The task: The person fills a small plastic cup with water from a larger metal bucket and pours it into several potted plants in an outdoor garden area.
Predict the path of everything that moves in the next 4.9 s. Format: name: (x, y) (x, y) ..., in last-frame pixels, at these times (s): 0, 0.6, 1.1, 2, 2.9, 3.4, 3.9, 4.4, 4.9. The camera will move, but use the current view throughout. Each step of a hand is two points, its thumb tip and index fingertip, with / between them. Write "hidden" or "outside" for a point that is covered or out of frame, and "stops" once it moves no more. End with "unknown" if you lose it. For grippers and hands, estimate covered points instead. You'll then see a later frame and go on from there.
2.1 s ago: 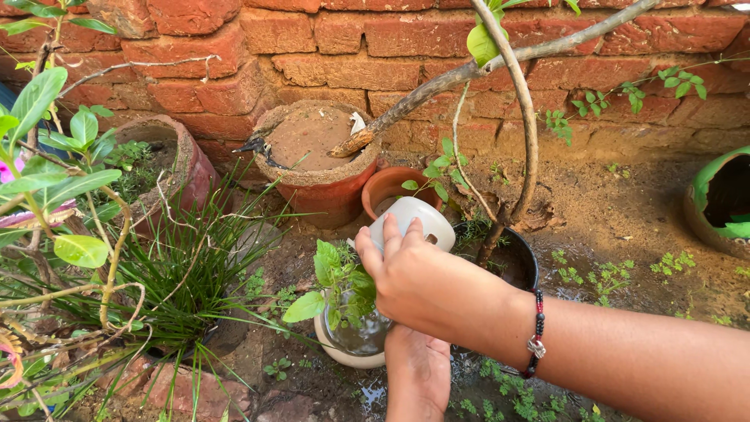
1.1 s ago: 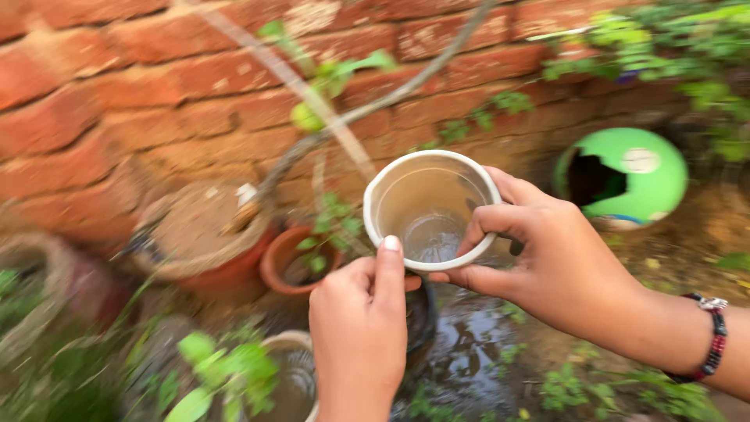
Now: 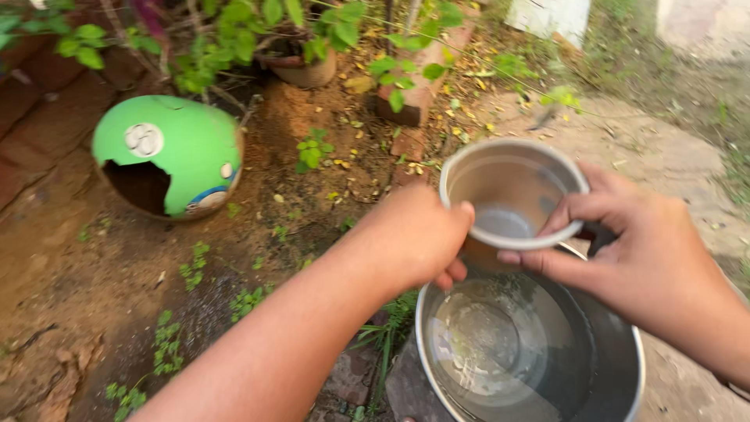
small translucent plastic cup with handle: (511, 202) (551, 244) (542, 254) (581, 269) (473, 222) (146, 225) outside outside outside
left hand: (465, 211)/(456, 250) (510, 290)/(506, 283) (517, 292)/(522, 275) (553, 262)/(546, 246) (420, 212)/(408, 174) (64, 232)/(101, 190) outside outside outside
right hand: (529, 263)/(554, 239) (558, 295)/(582, 272) (556, 312)/(564, 276) (573, 316)/(602, 306) (492, 281)/(528, 266) (165, 273)/(198, 238) outside outside outside

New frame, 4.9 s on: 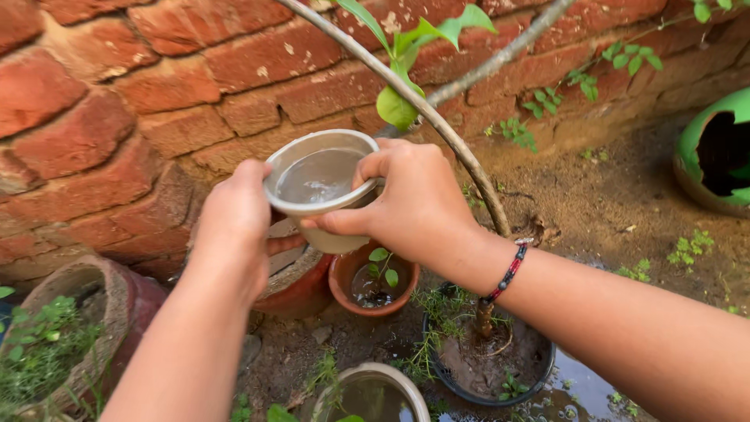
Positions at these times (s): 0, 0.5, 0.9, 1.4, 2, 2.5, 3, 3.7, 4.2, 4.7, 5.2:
small translucent plastic cup with handle: (327, 188) (325, 211) (295, 225) (257, 279) (246, 303) (253, 305) (258, 305) (265, 300) (268, 295) stops
left hand: (260, 161)/(289, 170) (256, 188)/(282, 194) (223, 200)/(253, 221) (186, 256)/(238, 274) (192, 278)/(223, 288) (204, 279)/(229, 298) (211, 276)/(228, 294) (218, 268)/(231, 284) (222, 263)/(235, 275) stops
right hand: (316, 226)/(366, 187) (314, 257)/(359, 211) (294, 273)/(338, 218) (239, 330)/(279, 292) (245, 353)/(265, 326) (254, 353)/(269, 326) (256, 344)/(273, 321) (257, 331)/(277, 310) (253, 322)/(274, 300) stops

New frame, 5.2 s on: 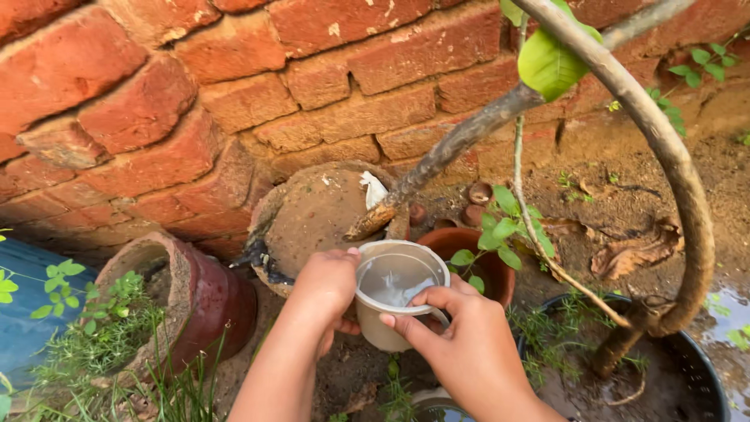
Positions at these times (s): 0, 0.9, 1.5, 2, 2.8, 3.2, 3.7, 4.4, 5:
left hand: (353, 249)/(366, 263) (354, 245)/(365, 262) (359, 240)/(368, 259) (360, 240)/(368, 259) (362, 240)/(368, 264) (363, 239)/(369, 261) (365, 239)/(371, 259) (368, 236)/(372, 257) (362, 238)/(366, 257)

